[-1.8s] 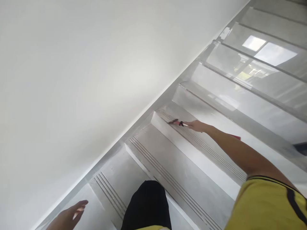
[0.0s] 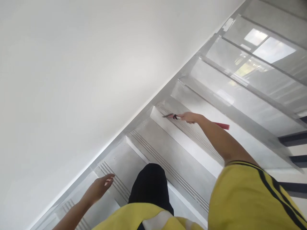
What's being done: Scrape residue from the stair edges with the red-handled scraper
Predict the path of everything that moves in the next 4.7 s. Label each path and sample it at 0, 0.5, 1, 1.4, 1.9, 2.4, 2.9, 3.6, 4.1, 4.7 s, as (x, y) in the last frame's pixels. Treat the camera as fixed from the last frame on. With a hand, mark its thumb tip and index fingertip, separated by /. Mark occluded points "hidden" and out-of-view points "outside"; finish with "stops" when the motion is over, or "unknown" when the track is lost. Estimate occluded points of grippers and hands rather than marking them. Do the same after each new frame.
red-handled scraper: (196, 121) (195, 126) (191, 125) (191, 119) (184, 112) (182, 106) (227, 143) (205, 126) (197, 122) (187, 107)
left hand: (110, 181)/(113, 179) (134, 131)/(139, 128) (143, 142)/(143, 137) (143, 140)/(142, 134) stops
right hand: (180, 120)/(180, 115) (179, 122)/(178, 118) (177, 120)/(176, 116) (174, 116)/(174, 113) (169, 110)/(167, 107) (167, 107)/(166, 104) (205, 136)/(205, 134) (197, 120)/(195, 116) (180, 116)/(178, 112) (174, 107)/(171, 104)

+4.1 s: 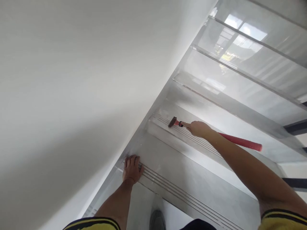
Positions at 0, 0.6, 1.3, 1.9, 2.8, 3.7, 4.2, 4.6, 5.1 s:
red-handled scraper: (210, 133) (193, 114) (190, 109) (200, 112) (187, 101) (197, 104) (189, 102) (190, 101) (196, 109)
right hand: (186, 128)/(181, 122) (177, 117)/(170, 112) (176, 112)/(170, 108) (178, 113)/(172, 110) (178, 106)/(170, 104) (182, 105)/(172, 104) (180, 105)/(171, 103) (181, 104)/(172, 102) (186, 109)/(176, 104)

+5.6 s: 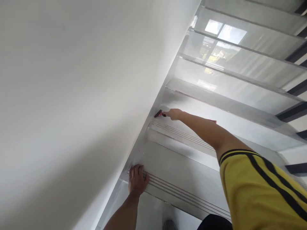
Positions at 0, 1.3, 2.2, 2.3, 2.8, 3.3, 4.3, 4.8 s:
red-handled scraper: (183, 118) (185, 116) (195, 121) (191, 117) (184, 117) (191, 119) (184, 121) (183, 121)
right hand: (175, 118)/(166, 114) (170, 119)/(164, 117) (174, 120)/(167, 119) (171, 120)/(167, 119) (169, 119)/(165, 118) (171, 120)/(166, 119) (167, 120)/(163, 119) (165, 124)/(160, 123)

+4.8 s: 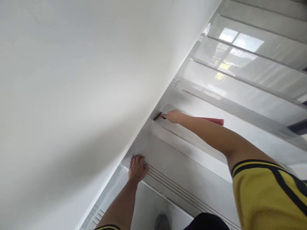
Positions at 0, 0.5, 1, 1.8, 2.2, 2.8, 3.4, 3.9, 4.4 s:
red-handled scraper: (187, 119) (190, 124) (197, 126) (190, 126) (193, 128) (191, 132) (194, 130) (189, 131) (199, 131)
right hand: (169, 119)/(164, 119) (172, 123)/(165, 120) (178, 127)/(167, 123) (177, 128)/(166, 121) (177, 130)/(169, 120) (176, 132)/(169, 124) (178, 130)/(170, 121) (173, 129)/(167, 121) (182, 131)/(175, 122)

